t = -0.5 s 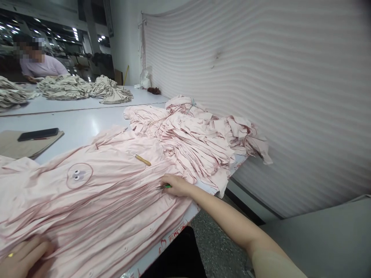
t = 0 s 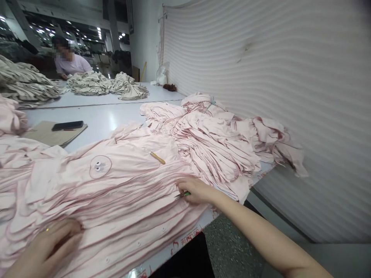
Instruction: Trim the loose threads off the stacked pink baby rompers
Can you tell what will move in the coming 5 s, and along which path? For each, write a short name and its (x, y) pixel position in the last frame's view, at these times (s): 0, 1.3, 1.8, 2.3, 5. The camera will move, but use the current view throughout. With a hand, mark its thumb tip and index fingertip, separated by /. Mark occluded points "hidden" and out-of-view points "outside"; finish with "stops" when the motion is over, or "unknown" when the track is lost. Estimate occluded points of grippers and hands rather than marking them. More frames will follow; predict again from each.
green thread snips: (183, 194) (182, 180) (185, 187) (180, 181) (179, 166)
right hand: (187, 196)/(184, 196) (183, 184)/(176, 179) (189, 189)/(182, 185) (182, 183)/(174, 179) (177, 170)/(176, 172)

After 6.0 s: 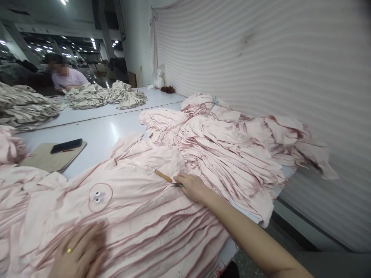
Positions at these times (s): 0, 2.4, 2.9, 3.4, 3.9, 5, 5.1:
green thread snips: (176, 185) (197, 183) (204, 187) stops
wooden-handled pick tool: (163, 176) (163, 176) (161, 184) (206, 229) (195, 216) (197, 212) (202, 220)
pink baby romper with appliqué: (119, 192) (119, 192) (119, 192) (118, 201) (120, 200) stops
right hand: (184, 186)/(175, 181) (202, 185)/(197, 177) (165, 183)/(163, 179) (204, 234)/(194, 217) (191, 229)/(186, 208) (196, 219)/(188, 207) (196, 219)/(189, 214)

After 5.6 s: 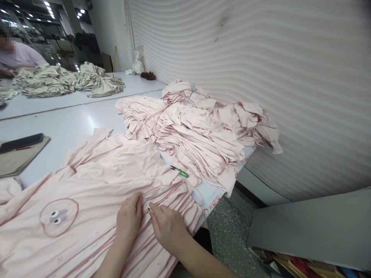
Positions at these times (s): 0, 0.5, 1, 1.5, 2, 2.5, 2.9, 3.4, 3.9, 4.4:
wooden-handled pick tool: (151, 210) (153, 215) (151, 206) (154, 204) (146, 207) (144, 198) (147, 204) (150, 228) (139, 215) (142, 220)
pink baby romper with appliqué: (93, 195) (93, 195) (92, 198) (83, 201) (80, 202) (77, 202) (73, 203) (87, 199) (87, 200) (86, 203)
left hand: (140, 198)/(142, 196) (137, 205)/(139, 202) (141, 206)/(145, 204) (121, 216)/(126, 213) (123, 208)/(127, 209) (127, 206)/(129, 202) (137, 199)/(140, 201) (122, 218)/(124, 217) (128, 222)/(133, 219) (126, 214)/(127, 212)
right hand: (153, 215)/(149, 206) (155, 219)/(148, 205) (156, 218)/(148, 202) (150, 206)/(147, 200) (143, 211)/(142, 206) (142, 206)/(137, 193) (147, 205)/(142, 192) (145, 231)/(137, 219) (142, 227)/(136, 210) (144, 228)/(136, 213)

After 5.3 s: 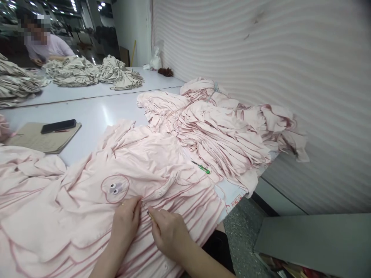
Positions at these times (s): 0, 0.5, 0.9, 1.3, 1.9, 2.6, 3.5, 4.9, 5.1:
wooden-handled pick tool: (151, 215) (151, 208) (156, 213) (143, 230) (126, 224) (130, 222) (164, 167) (190, 182) (192, 183)
pink baby romper with appliqué: (132, 176) (132, 176) (132, 177) (130, 177) (129, 178) (130, 178) (120, 154) (125, 158) (125, 158)
pink baby romper: (103, 243) (103, 243) (103, 243) (103, 243) (103, 243) (103, 243) (103, 243) (130, 191) (130, 191)
left hand: (139, 200)/(142, 197) (142, 210)/(145, 211) (140, 207)/(142, 209) (123, 222)/(125, 221) (119, 221)/(123, 213) (121, 228)/(127, 221) (115, 169)/(116, 170) (183, 179)/(184, 181) (179, 176)/(179, 176)
right hand: (154, 222)/(147, 207) (157, 220)/(148, 205) (159, 222)/(149, 209) (148, 236)/(138, 225) (136, 246)/(128, 222) (135, 236)/(130, 217) (166, 170)/(160, 164) (194, 189)/(187, 180) (196, 187)/(189, 181)

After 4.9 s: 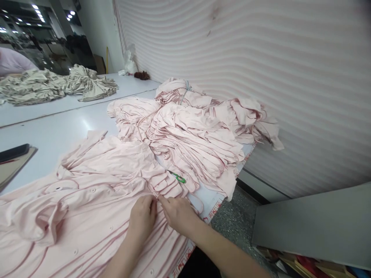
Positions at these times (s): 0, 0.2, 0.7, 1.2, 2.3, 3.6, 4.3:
wooden-handled pick tool: (161, 200) (161, 202) (146, 216) (147, 220) (122, 231) (99, 262) (85, 262)
pink baby romper: (96, 222) (93, 225) (85, 227) (82, 228) (65, 237) (72, 232) (66, 237)
left hand: (153, 198)/(155, 200) (148, 195)/(149, 195) (134, 206)/(137, 202) (130, 213)/(133, 209) (110, 224)/(115, 220) (78, 249)/(82, 246) (64, 261)/(65, 253)
right hand: (165, 208)/(158, 198) (165, 207)/(159, 199) (150, 221)/(145, 212) (149, 225)/(143, 216) (128, 240)/(123, 230) (98, 265)/(93, 259) (87, 272)/(83, 259)

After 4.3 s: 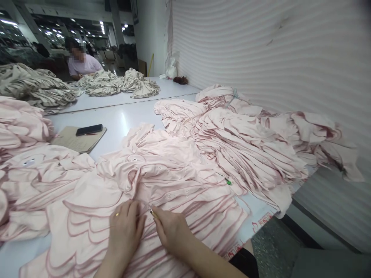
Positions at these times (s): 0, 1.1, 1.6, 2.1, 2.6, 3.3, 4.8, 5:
wooden-handled pick tool: (155, 216) (143, 222) (224, 211) (212, 193) (212, 210) (192, 202) (183, 221) (176, 211)
pink baby romper: (142, 193) (139, 194) (148, 187) stops
pink baby romper: (148, 222) (148, 222) (187, 208) (188, 201) (177, 204) (176, 202) (153, 210) (152, 212)
left hand: (140, 209)/(139, 205) (130, 210)/(129, 207) (207, 192)/(209, 193) (201, 187)/(202, 190) (189, 198)/(189, 197) (187, 199)/(188, 196) (168, 206)/(168, 203) (172, 215)/(174, 210)
right hand: (158, 223)/(152, 213) (151, 231)/(148, 220) (226, 213)/(217, 202) (216, 202)/(208, 189) (211, 209)/(201, 202) (200, 216)/(193, 199) (186, 223)/(178, 212) (182, 224)/(176, 207)

